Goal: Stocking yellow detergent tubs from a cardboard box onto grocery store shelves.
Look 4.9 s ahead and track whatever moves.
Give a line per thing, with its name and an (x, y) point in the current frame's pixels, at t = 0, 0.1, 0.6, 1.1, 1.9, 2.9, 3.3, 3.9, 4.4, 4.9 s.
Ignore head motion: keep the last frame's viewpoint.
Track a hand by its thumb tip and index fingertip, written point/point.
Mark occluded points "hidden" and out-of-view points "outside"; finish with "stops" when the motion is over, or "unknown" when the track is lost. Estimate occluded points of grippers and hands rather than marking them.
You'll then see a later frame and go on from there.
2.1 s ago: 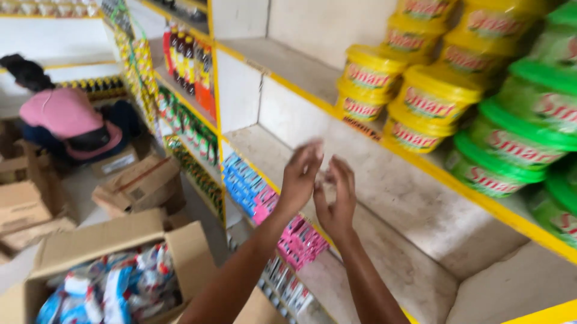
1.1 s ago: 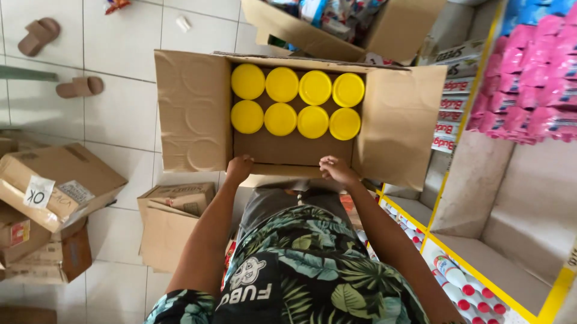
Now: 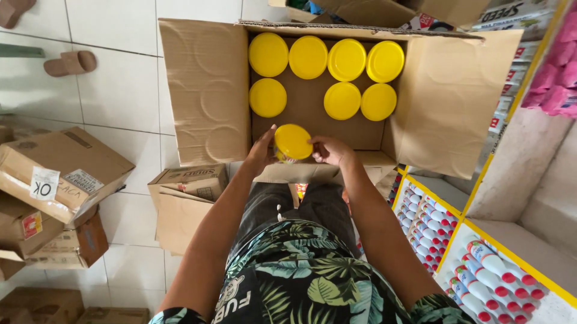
yellow Smart detergent tub: (293, 143) (291, 147) (277, 151) (338, 124) hidden hidden hidden hidden hidden hidden
left hand: (272, 127)/(281, 134) (279, 134)/(283, 140) (264, 134)/(272, 146) (330, 151)/(332, 113) unknown
right hand: (310, 137)/(316, 142) (306, 140)/(311, 145) (293, 141)/(287, 148) (367, 135)/(368, 117) unknown

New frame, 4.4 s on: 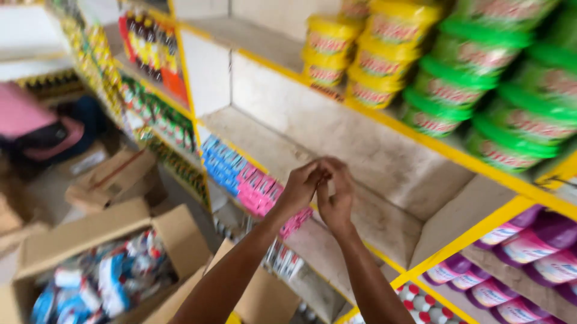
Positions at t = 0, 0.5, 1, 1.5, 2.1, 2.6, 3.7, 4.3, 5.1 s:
yellow Smart detergent tub: outside outside outside outside outside outside (289, 62) (319, 6) (321, 6)
left hand: (322, 169)/(327, 162) outside outside outside outside outside (285, 97)/(266, 53) (311, 21)/outside (305, 24)/(293, 9)
right hand: (325, 178)/(324, 160) outside outside outside outside outside (312, 88)/(316, 83) (312, 58)/(331, 16) (306, 66)/(324, 32)

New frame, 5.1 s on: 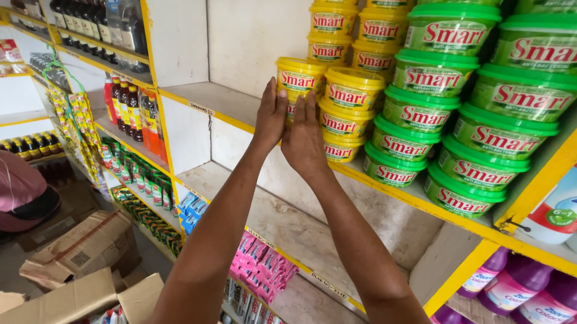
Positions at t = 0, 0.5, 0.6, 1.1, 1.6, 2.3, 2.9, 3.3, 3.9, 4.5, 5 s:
yellow Smart detergent tub: (299, 77) (294, 89) stops
yellow Smart detergent tub: outside outside outside outside outside outside outside outside outside (305, 119) (344, 70)
left hand: (285, 91)/(273, 79) (264, 178)/(266, 168) (255, 224)/(263, 220) outside outside outside outside outside outside (289, 163)/(276, 125) (332, 94)/(318, 68)
right hand: (289, 127)/(304, 98) (272, 203)/(281, 171) (261, 239)/(263, 210) outside outside outside outside outside outside/(177, 318) (322, 161)/(344, 130) (357, 103)/(382, 75)

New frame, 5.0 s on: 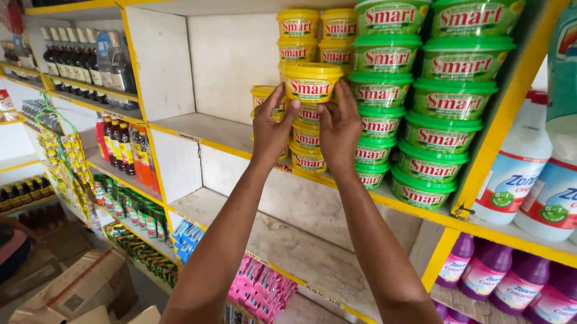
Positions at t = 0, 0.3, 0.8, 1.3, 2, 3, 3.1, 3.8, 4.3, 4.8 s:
yellow Smart detergent tub: outside outside outside outside outside outside outside outside outside (190, 289)
left hand: (299, 102)/(285, 83) (301, 96)/(294, 86) (301, 104)/(294, 87) (308, 117)/(290, 92) (232, 319)/(228, 305) outside outside outside outside (186, 319)/(166, 284)
right hand: (322, 108)/(339, 83) (315, 115)/(330, 86) (309, 115)/(333, 87) (311, 118)/(334, 91) (249, 318)/(249, 309) outside outside outside outside (216, 310)/(222, 263)

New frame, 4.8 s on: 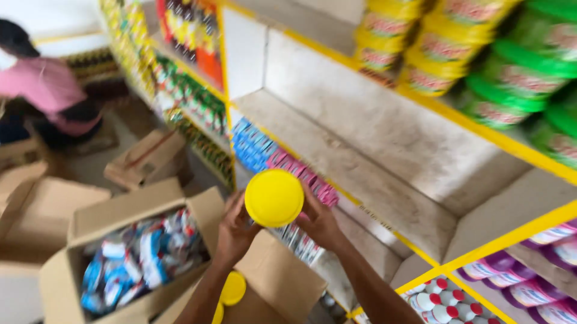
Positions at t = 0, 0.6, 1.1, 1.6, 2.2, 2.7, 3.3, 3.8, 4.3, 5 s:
yellow Smart detergent tub: (274, 198) outside outside outside outside outside stops
left hand: (265, 221)/(249, 187) outside outside outside outside (348, 49)/(347, 31) (250, 258)/(251, 254) outside outside outside
right hand: (292, 220)/(301, 179) outside outside (394, 0)/outside (393, 4)/outside (356, 74)/(382, 36) (267, 247)/(269, 237) outside outside outside

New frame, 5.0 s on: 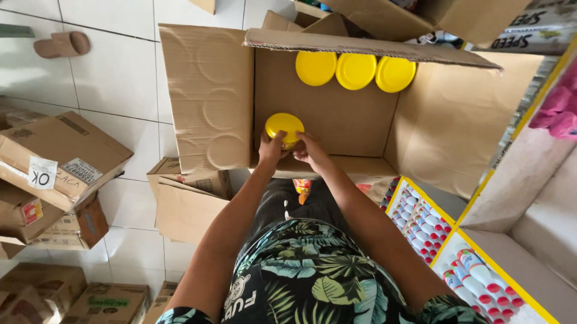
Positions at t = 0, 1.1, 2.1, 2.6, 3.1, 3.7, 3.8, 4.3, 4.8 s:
yellow Smart detergent tub: (284, 131) (402, 143) hidden hidden hidden hidden hidden hidden hidden
left hand: (284, 131)/(269, 124) (394, 149)/(396, 130) unknown
right hand: (297, 133)/(294, 136) (443, 190)/(437, 152) unknown

